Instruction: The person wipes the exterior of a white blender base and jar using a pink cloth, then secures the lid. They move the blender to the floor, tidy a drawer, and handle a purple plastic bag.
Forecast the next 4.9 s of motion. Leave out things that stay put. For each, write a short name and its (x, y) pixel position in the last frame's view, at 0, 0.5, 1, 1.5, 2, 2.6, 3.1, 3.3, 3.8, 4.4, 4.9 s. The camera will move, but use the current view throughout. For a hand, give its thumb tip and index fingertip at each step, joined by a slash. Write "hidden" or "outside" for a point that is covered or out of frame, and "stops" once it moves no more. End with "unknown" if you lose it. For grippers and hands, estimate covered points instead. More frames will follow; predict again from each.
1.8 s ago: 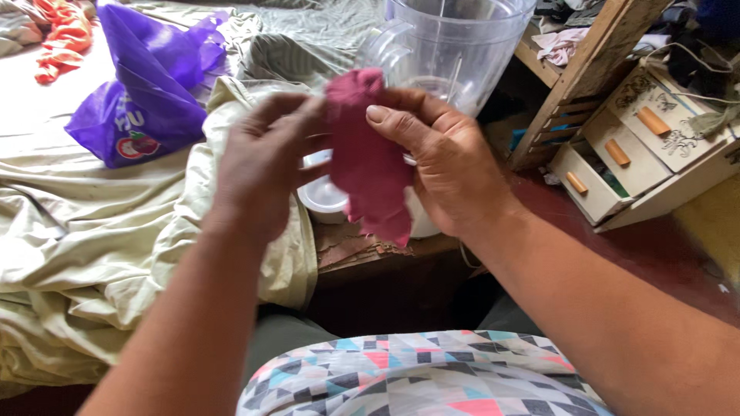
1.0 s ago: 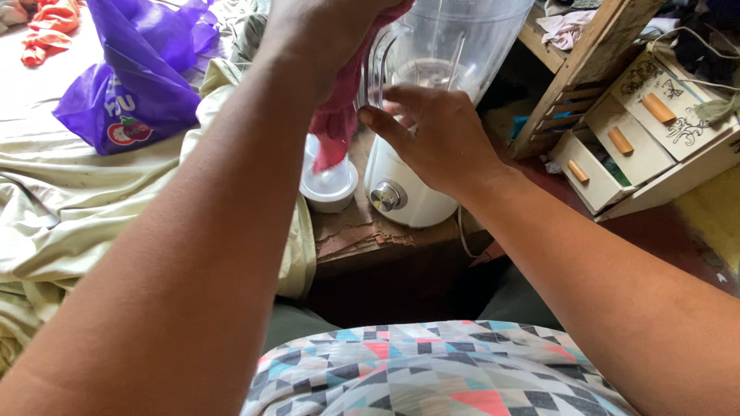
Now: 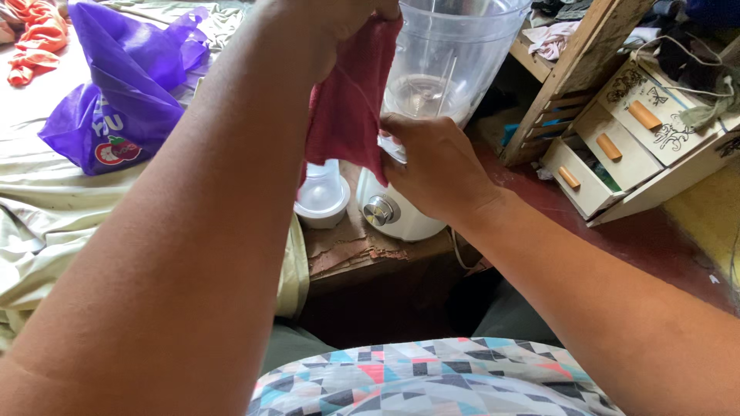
pink cloth: (349, 98) (349, 138) (366, 181) (350, 185) (389, 236) (387, 138) (382, 179) (380, 171) (415, 197) (465, 152) (476, 108)
white blender with clear jar: (421, 106) (421, 106) (423, 118) (419, 116) (419, 112) (436, 104) (428, 110) (426, 107) (422, 116) (426, 125) (421, 124)
left hand: (397, 12)/(372, 24) (338, 76)/(335, 69) (343, 132)/(360, 131) (335, 114)/(359, 131) (367, 179)/(374, 176) (361, 114)/(350, 90) (356, 112)/(349, 97) (355, 113)/(347, 94) (358, 112)/(342, 97) outside (423, 3)/(379, 8)
right hand: (368, 152)/(367, 125) (372, 156)/(371, 125) (413, 158)/(396, 112) (410, 157)/(393, 120) (392, 194)/(394, 168) (385, 132)/(378, 80) (385, 145)/(367, 105) (384, 134)/(369, 80) (431, 181)/(428, 152) (488, 112)/(472, 99) (474, 95)/(464, 40)

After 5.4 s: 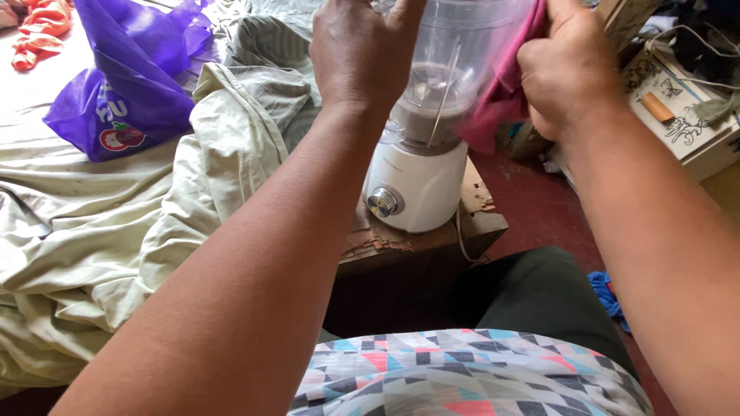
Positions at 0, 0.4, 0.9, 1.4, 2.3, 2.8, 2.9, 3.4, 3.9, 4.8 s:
pink cloth: (503, 87) (470, 132) (473, 124) (519, 56) (497, 80) (487, 92) (511, 48) (478, 139) (468, 152) (455, 171)
left hand: outside outside outside outside outside outside outside outside (449, 187)/(386, 136) (445, 177)/(402, 105)
right hand: (510, 47)/outside (490, 108)/(471, 70) (503, 54)/(456, 58) outside (473, 15)/(426, 26) outside/(489, 6) outside (483, 100)/(466, 100) (462, 113)/(448, 124) (464, 125)/(443, 111)

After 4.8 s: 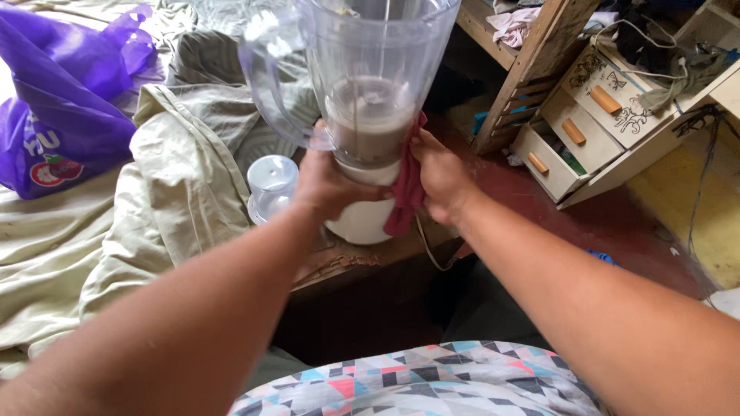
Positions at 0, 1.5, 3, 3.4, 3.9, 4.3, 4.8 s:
pink cloth: (407, 183) (414, 126) (404, 121) (414, 159) (409, 151) (411, 165) (427, 133)
white blender with clear jar: (370, 127) (360, 121) (356, 123) (368, 126) (359, 120) (366, 122) (373, 123)
left hand: (393, 193)/(345, 120) (370, 199)/(326, 129) (390, 186)/(303, 140) (392, 193)/(307, 132) (399, 170)/(321, 128) (391, 176)/(346, 120) (366, 180)/(348, 110)
right hand: (411, 136)/(390, 122) (418, 73)/(400, 67) (419, 53)/(380, 62) (416, 116)/(396, 124) (399, 92)/(371, 109) (407, 99)/(383, 115) (449, 85)/(414, 81)

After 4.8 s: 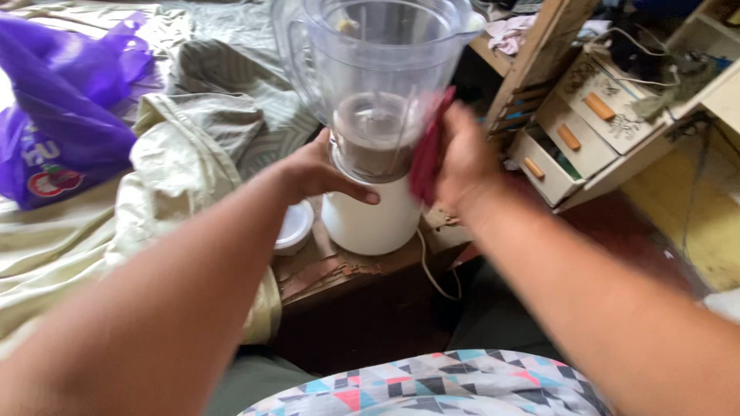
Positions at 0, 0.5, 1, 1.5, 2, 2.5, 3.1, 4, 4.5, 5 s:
pink cloth: (430, 148) (381, 68) (388, 53) (416, 160) (418, 173) (415, 187) (418, 182) (417, 184) (419, 184) (419, 190)
left hand: (372, 195)/(351, 127) (409, 174)/(330, 135) (397, 177)/(336, 133) (394, 181)/(330, 136) (396, 184)/(330, 137) (396, 184)/(333, 137) (393, 186)/(328, 132) (388, 188)/(330, 137) (389, 191)/(334, 141) (391, 187)/(336, 143)
right hand: (451, 102)/(417, 98) (401, 49)/(372, 64) outside/(398, 3) (443, 124)/(411, 123) (413, 160)/(407, 148) (410, 137)/(391, 135) (423, 144)/(416, 144) (420, 149)/(421, 145) (419, 147)/(412, 139) (415, 173)/(404, 140)

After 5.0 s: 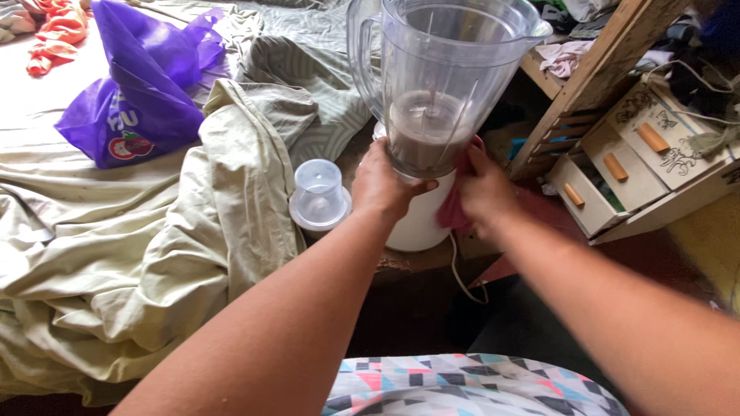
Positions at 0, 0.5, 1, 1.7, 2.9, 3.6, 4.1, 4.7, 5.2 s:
pink cloth: (458, 196) (449, 190) (379, 196) (436, 244) (473, 200) (468, 222) (467, 223) (475, 229) (475, 229)
small clear grinder cup with white base: (319, 194) (319, 194) (319, 194) (323, 190) (318, 194) (307, 193) (282, 55) outside outside
left hand: (433, 188)/(386, 140) (418, 199)/(373, 140) (363, 216)/(359, 191) (341, 221)/(285, 186) (343, 231)/(285, 195) (338, 230)/(283, 197) (365, 118)/(254, 59) outside (501, 34)/outside
right hand: (457, 179)/(451, 146) (448, 194)/(456, 189) (385, 210)/(384, 189) (447, 243)/(440, 230) (475, 189)/(492, 166) (465, 220)/(472, 195) (469, 210)/(481, 184) (465, 209)/(471, 195) (546, 58)/(528, 64)

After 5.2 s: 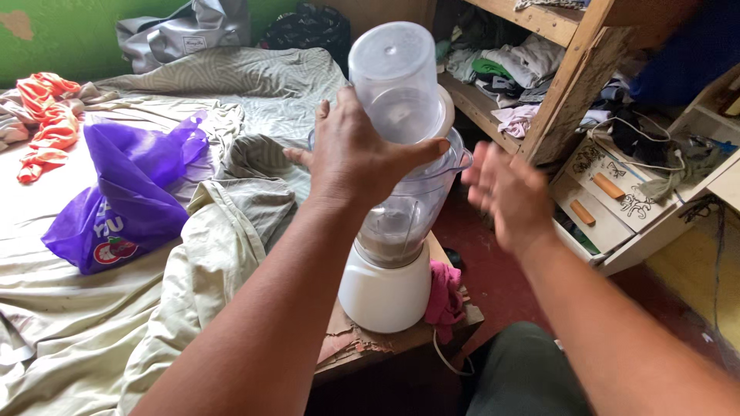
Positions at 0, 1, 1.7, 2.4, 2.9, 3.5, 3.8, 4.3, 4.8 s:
small clear grinder cup with white base: (399, 87) (399, 129) (421, 136) stops
white ring-shaped blender lid: hidden hidden hidden (467, 240) (470, 233) (471, 233) (434, 84) (405, 44) (442, 58)
small clear lid cap: hidden hidden hidden hidden hidden hidden hidden (390, 79) (332, 105)
left hand: (444, 155)/(349, 93) (432, 167)/(354, 122) (389, 96)/(373, 85) (405, 102)/(384, 93) (404, 99)/(380, 89) (396, 94)/(382, 95) (362, 98)/(351, 73) (424, 74)/(386, 37) (356, 121)/(316, 83)
right hand: (493, 154)/(479, 155) (388, 150)/(413, 142) (454, 158)/(444, 175) (428, 209)/(421, 220) (429, 210)/(424, 218) (435, 193)/(432, 201) (459, 80)/(445, 94) (437, 36)/(408, 67) (481, 64)/(446, 116)

